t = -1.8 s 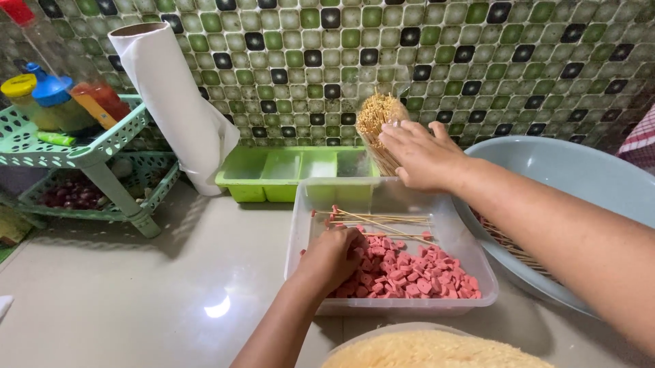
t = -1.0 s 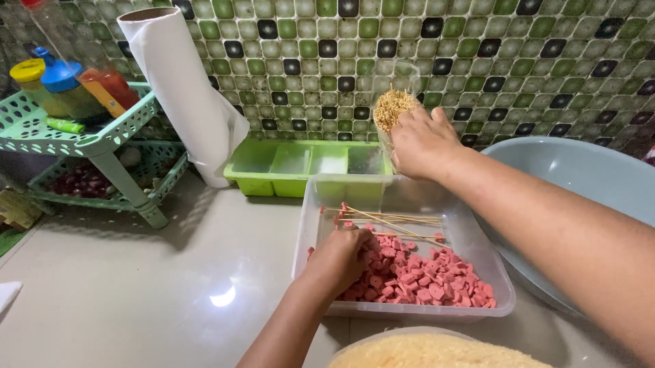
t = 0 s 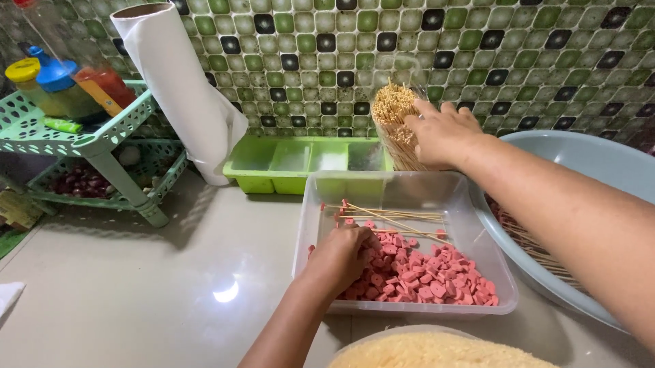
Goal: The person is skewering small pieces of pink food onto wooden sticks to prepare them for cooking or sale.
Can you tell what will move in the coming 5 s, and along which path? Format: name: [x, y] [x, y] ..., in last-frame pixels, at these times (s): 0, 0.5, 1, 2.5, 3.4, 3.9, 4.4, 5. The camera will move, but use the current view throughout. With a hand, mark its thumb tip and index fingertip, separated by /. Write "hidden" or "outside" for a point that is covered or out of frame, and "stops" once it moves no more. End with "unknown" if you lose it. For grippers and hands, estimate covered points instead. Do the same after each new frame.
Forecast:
wooden skewer: hidden hidden hidden [474, 191] [458, 247] [429, 215] [432, 219] [434, 218]
pink sausage slice: hidden hidden hidden hidden hidden [388, 174] [389, 185] [397, 188]
left hand: [364, 255]/[370, 247] [366, 255]/[369, 248] [365, 253]/[369, 247] [389, 227]/[401, 221] [384, 198]/[378, 186] [384, 176]/[377, 165] [388, 184]/[375, 165] [404, 193]/[404, 180]
right hand: [418, 148]/[409, 123] [418, 138]/[420, 130] [421, 142]/[415, 123] [507, 155]/[555, 131] [456, 210]/[439, 200] [425, 215]/[406, 190] [431, 224]/[411, 198] [430, 217]/[413, 194]

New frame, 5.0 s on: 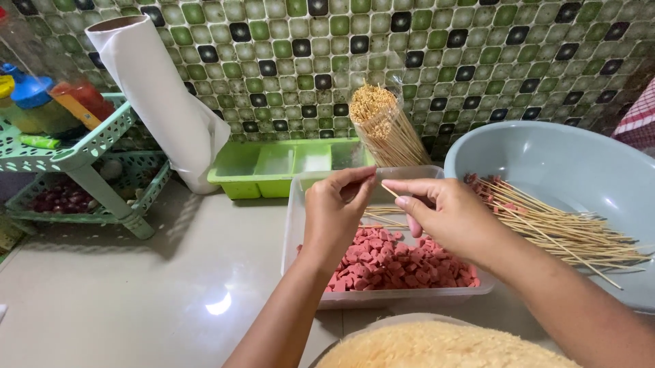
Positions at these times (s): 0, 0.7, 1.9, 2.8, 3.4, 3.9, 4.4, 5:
wooden skewer: [405, 202] [389, 196] hidden hidden hidden hidden hidden hidden
pink sausage slice: [370, 178] [340, 187] hidden hidden hidden hidden hidden hidden
small bunch of pink-tipped skewers: [377, 213] [377, 213] [367, 204] [369, 203] [369, 198] [368, 197] [370, 201] [371, 205]
left hand: [377, 182]/[377, 170] [354, 236]/[351, 232] [345, 230]/[337, 226] [380, 242]/[364, 233] [379, 222]/[349, 211] [370, 224]/[343, 206] [372, 230]/[360, 221] [383, 232]/[359, 234]
right hand: [401, 201]/[385, 182] [415, 200]/[404, 208] [399, 226]/[390, 225] [399, 221]/[389, 214] stops

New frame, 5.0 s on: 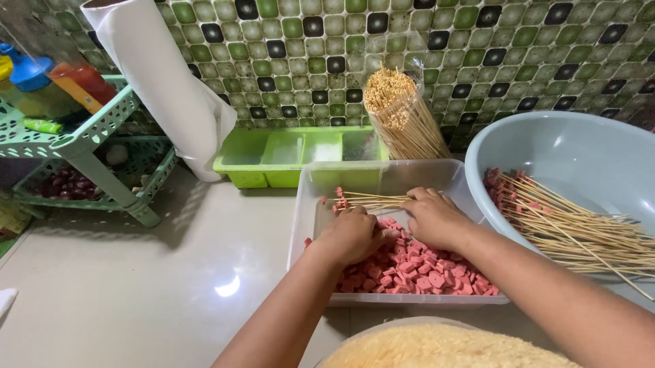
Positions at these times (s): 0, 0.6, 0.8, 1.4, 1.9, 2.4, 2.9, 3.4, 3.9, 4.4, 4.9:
wooden skewer: hidden hidden hidden hidden [392, 33] [462, 96] [418, 192] [422, 253] [412, 225] stops
left hand: [397, 235]/[371, 235] [384, 232]/[371, 228] [377, 231]/[366, 231] [355, 227]/[364, 233] [350, 226]/[374, 228] [366, 216]/[382, 208] [328, 179]/[326, 171] [362, 205]/[362, 197] [367, 204]/[358, 193] [362, 204]/[351, 190] [362, 206]/[353, 190]
right hand: [411, 221]/[402, 210] [417, 108]/[398, 106] [413, 104]/[397, 92] [375, 94]/[368, 80] [404, 3]/[417, 33] [525, 22]/[549, 4] [494, 184]/[495, 167] [436, 264]/[413, 250] [443, 250]/[416, 222] [442, 253]/[417, 228] [441, 253]/[417, 228]

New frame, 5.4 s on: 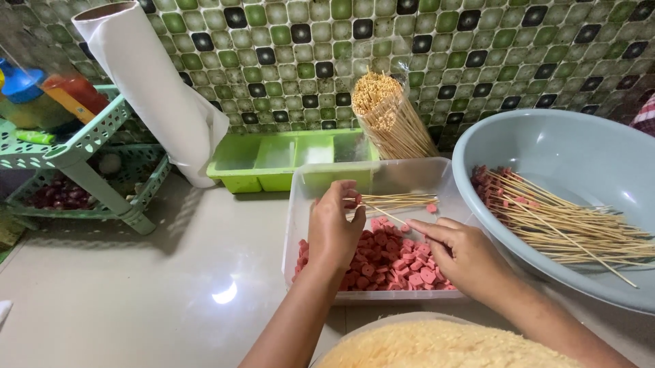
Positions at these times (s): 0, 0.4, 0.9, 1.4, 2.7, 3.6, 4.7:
left hand: [359, 209]/[355, 187] [360, 206]/[357, 187] [358, 205]/[355, 188] [354, 206]/[348, 186] [361, 230]/[353, 220] [365, 237]/[355, 230] [372, 193]/[363, 179]
right hand: [432, 245]/[407, 222] [432, 243]/[407, 222] [431, 243]/[405, 222] [431, 232]/[404, 218] [377, 123]/[365, 121] [391, 107]/[382, 110] [467, 62]/[469, 48]

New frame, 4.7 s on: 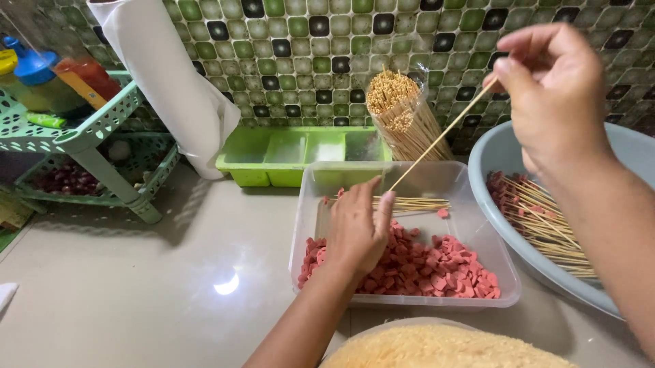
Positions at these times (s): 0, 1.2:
wooden skewer: [442, 136] [420, 231]
left hand: [390, 195]/[380, 179] [356, 246]/[363, 246]
right hand: [500, 62]/[506, 48] [464, 249]/[434, 230]

